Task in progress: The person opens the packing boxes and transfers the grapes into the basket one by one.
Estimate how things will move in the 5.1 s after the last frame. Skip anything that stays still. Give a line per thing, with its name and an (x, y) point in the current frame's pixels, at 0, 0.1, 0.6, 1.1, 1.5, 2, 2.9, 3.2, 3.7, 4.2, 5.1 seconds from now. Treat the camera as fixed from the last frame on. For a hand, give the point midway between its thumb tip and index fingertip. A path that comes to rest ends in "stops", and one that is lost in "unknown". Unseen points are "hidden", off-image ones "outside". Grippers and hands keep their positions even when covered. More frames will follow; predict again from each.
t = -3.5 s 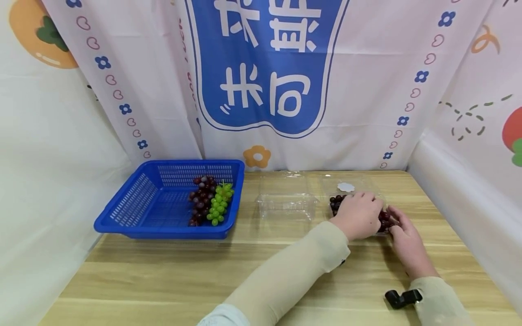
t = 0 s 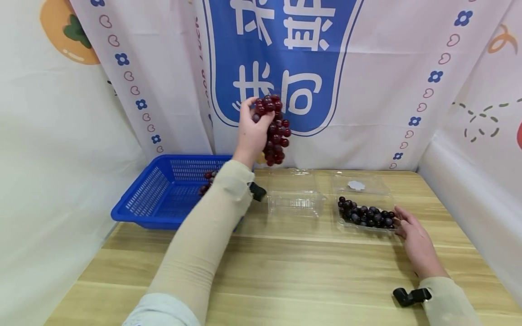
red grape bunch: (273, 129) (262, 131) (220, 149) (192, 171) (188, 189) (195, 196) hidden hidden (191, 196) stops
left hand: (260, 105) (251, 103) (214, 116) (194, 151) (186, 167) (195, 175) (227, 158) (256, 159) (306, 174) (355, 205) (370, 218)

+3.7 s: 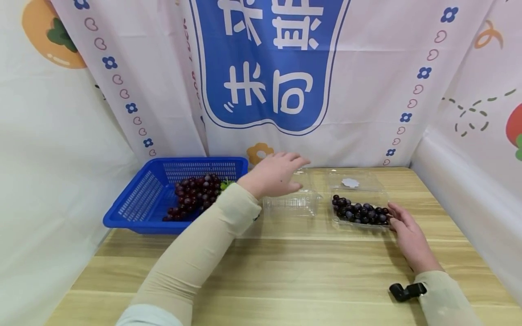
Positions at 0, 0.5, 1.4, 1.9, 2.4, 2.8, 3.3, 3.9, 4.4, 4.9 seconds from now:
dark purple grape bunch: (360, 212) (360, 212) (365, 215) (364, 215) (365, 216) (366, 212) (373, 178) (298, 119) (232, 113) (170, 133)
left hand: (299, 174) (349, 203) (365, 216) (365, 219) (363, 218) (361, 213) (366, 178) (292, 120) (227, 112) (168, 131)

